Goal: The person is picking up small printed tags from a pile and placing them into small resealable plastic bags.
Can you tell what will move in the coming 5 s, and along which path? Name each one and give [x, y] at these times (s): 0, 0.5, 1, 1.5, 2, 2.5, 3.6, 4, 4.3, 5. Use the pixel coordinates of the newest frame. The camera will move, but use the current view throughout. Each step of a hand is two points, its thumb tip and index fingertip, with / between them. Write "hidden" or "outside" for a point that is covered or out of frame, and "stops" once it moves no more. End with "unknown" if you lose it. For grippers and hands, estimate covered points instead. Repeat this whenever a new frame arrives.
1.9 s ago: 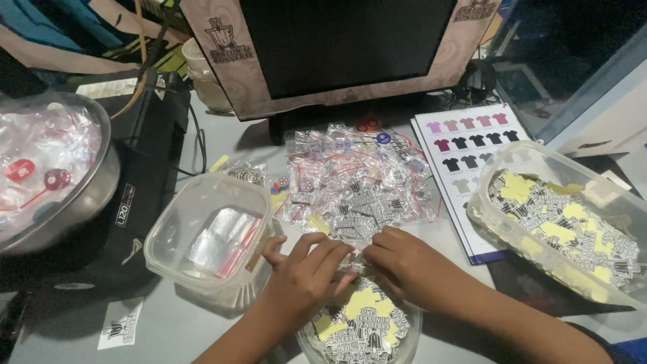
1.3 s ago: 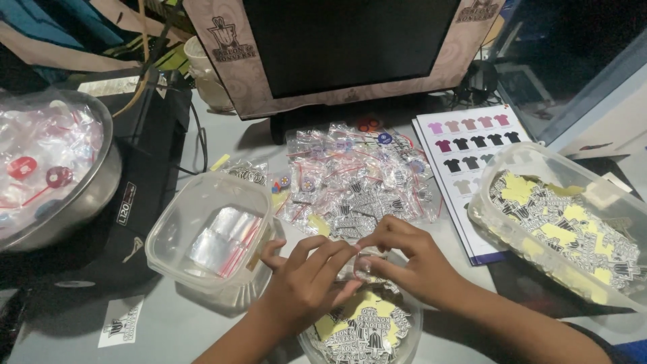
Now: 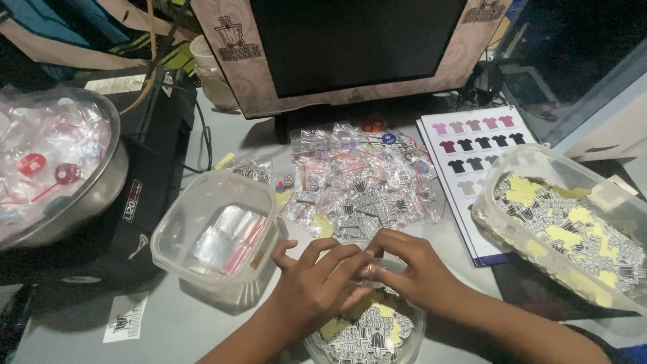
small clear zip bag with red seal: [360, 273] [353, 265] [354, 264] [351, 264] [352, 263] [358, 274] [338, 260] [337, 264] [337, 259] [346, 265]
black-and-white printed tag: [368, 269] [367, 264] [362, 263] [358, 263] [357, 262] hidden [329, 263] [331, 267] [329, 262] hidden
left hand: [366, 281]/[366, 256] [353, 271]/[336, 222] [353, 266]/[349, 244] [359, 273]/[349, 244] [353, 263]/[347, 242] [369, 286]/[362, 253] [355, 271]/[343, 236] [361, 279]/[346, 242] [360, 277]/[343, 239] [365, 283]/[353, 247]
right hand: [362, 271]/[368, 262] [365, 261]/[362, 259] [361, 270]/[366, 268] [360, 270]/[379, 272] [365, 265]/[374, 272] [365, 271]/[374, 269] [367, 286]/[368, 283] [380, 265]/[376, 260] [380, 263]/[371, 261] [370, 260]/[368, 226]

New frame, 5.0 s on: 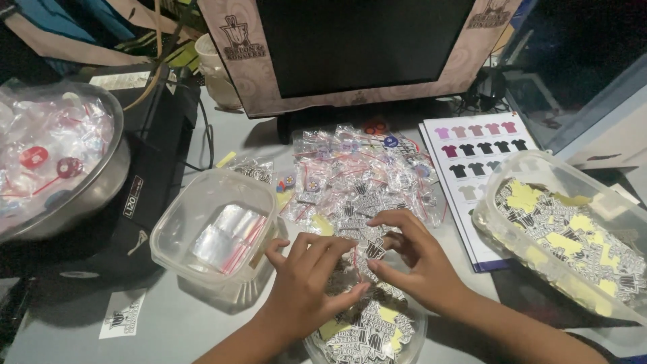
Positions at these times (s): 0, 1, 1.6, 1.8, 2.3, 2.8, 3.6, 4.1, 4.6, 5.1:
small clear zip bag with red seal: [347, 267] [356, 274] [361, 278] [360, 277] [353, 265] [351, 263] [352, 264] [349, 256] [349, 264] [339, 269]
black-and-white printed tag: [371, 251] [368, 262] [364, 274] [362, 278] [354, 263] [352, 264] [349, 266] [344, 255] [340, 263] [335, 272]
left hand: [365, 285]/[354, 249] [373, 282]/[356, 256] [381, 289]/[372, 255] [378, 292]/[364, 253] [351, 272]/[351, 244] [345, 262]/[345, 251] [352, 268]/[352, 252] [353, 267]/[340, 224] [360, 279]/[354, 246] [357, 274]/[352, 244]
right hand: [371, 262]/[369, 228] [363, 266]/[366, 263] [362, 278]/[370, 274] [360, 270]/[359, 271] [366, 263]/[377, 262] [374, 253]/[369, 256] [371, 264]/[369, 262] [373, 254]/[369, 247] [373, 259]/[368, 253] [369, 293]/[371, 281]

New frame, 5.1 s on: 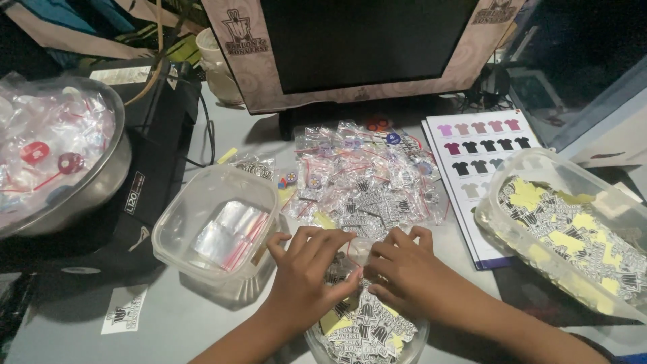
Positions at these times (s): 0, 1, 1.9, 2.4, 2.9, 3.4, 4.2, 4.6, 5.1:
small clear zip bag with red seal: [342, 265] [347, 264] [350, 264] stops
black-and-white printed tag: hidden [377, 250] [372, 255] [378, 269] [383, 263] [381, 260] [375, 256] [370, 258] [369, 261]
left hand: [359, 271]/[354, 241] [361, 271]/[357, 240] [365, 274]/[359, 239] [366, 276]/[364, 246] [374, 284]/[371, 242] [360, 273]/[362, 245] [364, 277]/[359, 268] [359, 270]/[357, 265] [358, 271]/[358, 262]
right hand: [371, 289]/[373, 278] [386, 246]/[383, 239] [376, 253]/[376, 241] [370, 258]/[367, 242] [370, 259]/[367, 246] [367, 262]/[371, 259] [368, 258]/[375, 263] [370, 262]/[365, 262] [371, 264]/[361, 257]

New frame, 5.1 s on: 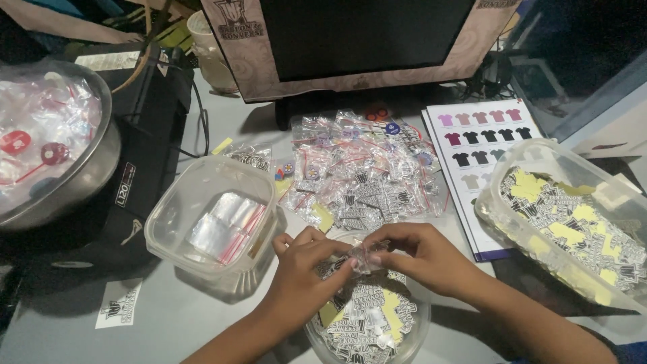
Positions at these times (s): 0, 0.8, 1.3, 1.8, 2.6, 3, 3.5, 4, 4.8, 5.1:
small clear zip bag with red seal: [352, 260] [354, 260] [356, 259] [357, 257] [364, 249] [357, 229] [365, 205] stops
black-and-white printed tag: [368, 255] [365, 256] [363, 258] [360, 258] [361, 250] [356, 239] hidden hidden hidden hidden
left hand: [357, 264]/[357, 256] [355, 264]/[355, 255] [357, 265]/[353, 259] [355, 261]/[360, 241] [347, 253]/[355, 235] [340, 247]/[343, 218] [316, 277]/[310, 249] [221, 208]/[224, 194] [199, 222]/[210, 213] [191, 207]/[210, 194]
right hand: [371, 258]/[360, 251] [371, 255]/[374, 255] [377, 251]/[367, 252] [372, 255]/[381, 251] [384, 245]/[384, 244] [382, 243]/[378, 229] [400, 191]/[406, 162] [404, 200]/[412, 184] [403, 204]/[410, 187] [402, 204]/[408, 187]

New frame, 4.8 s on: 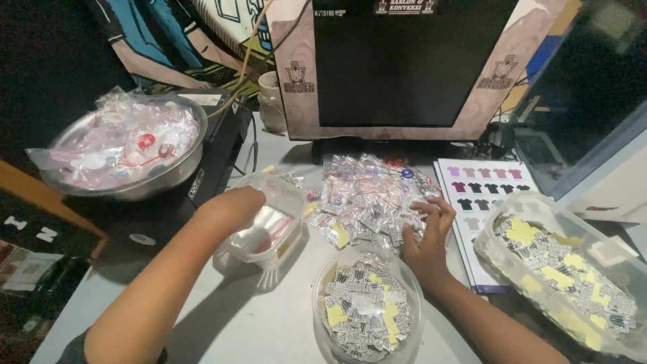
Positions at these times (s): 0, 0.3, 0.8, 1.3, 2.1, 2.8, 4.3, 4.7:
small clear zip bag with red seal: hidden hidden hidden [269, 218] [389, 197] [376, 229] [367, 247] [370, 248]
left hand: [242, 220]/[251, 216] [242, 204]/[256, 198] [278, 229]/[263, 219] [264, 207]/[263, 207] [364, 208]/[384, 189] [366, 227]/[368, 220] [373, 248]/[370, 244] [368, 246]/[368, 245]
right hand: [407, 226]/[413, 211] [407, 226]/[411, 212] [405, 225]/[411, 211] [406, 226]/[409, 211] [409, 223]/[411, 210] [387, 239]/[395, 229] [365, 248]/[372, 249] [372, 246]/[373, 250]

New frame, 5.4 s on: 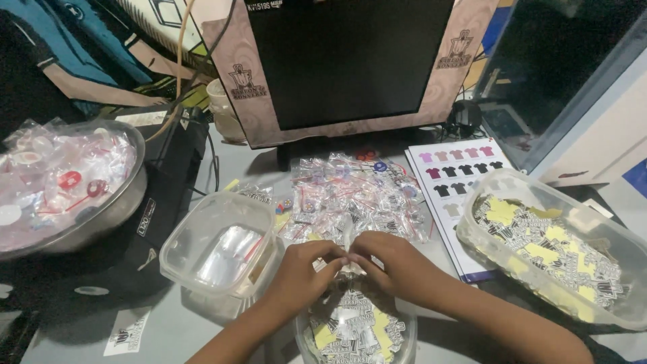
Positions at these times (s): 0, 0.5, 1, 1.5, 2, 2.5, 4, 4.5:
small clear zip bag with red seal: [349, 266] [351, 271] [350, 269] [351, 266] [353, 270] [346, 269] [340, 250] [340, 250]
left hand: [349, 262]/[349, 260] [352, 270]/[339, 277] [346, 262]/[335, 270] [351, 265]/[349, 264] [353, 269]/[344, 274] [339, 264]/[329, 268] [355, 264]/[342, 230] [346, 254]/[340, 238]
right hand: [351, 262]/[353, 263] [353, 271]/[360, 272] [350, 262]/[359, 267] [353, 260]/[353, 261] [354, 267]/[358, 273] [355, 269]/[359, 274] [365, 242]/[357, 248] [358, 246]/[352, 244]

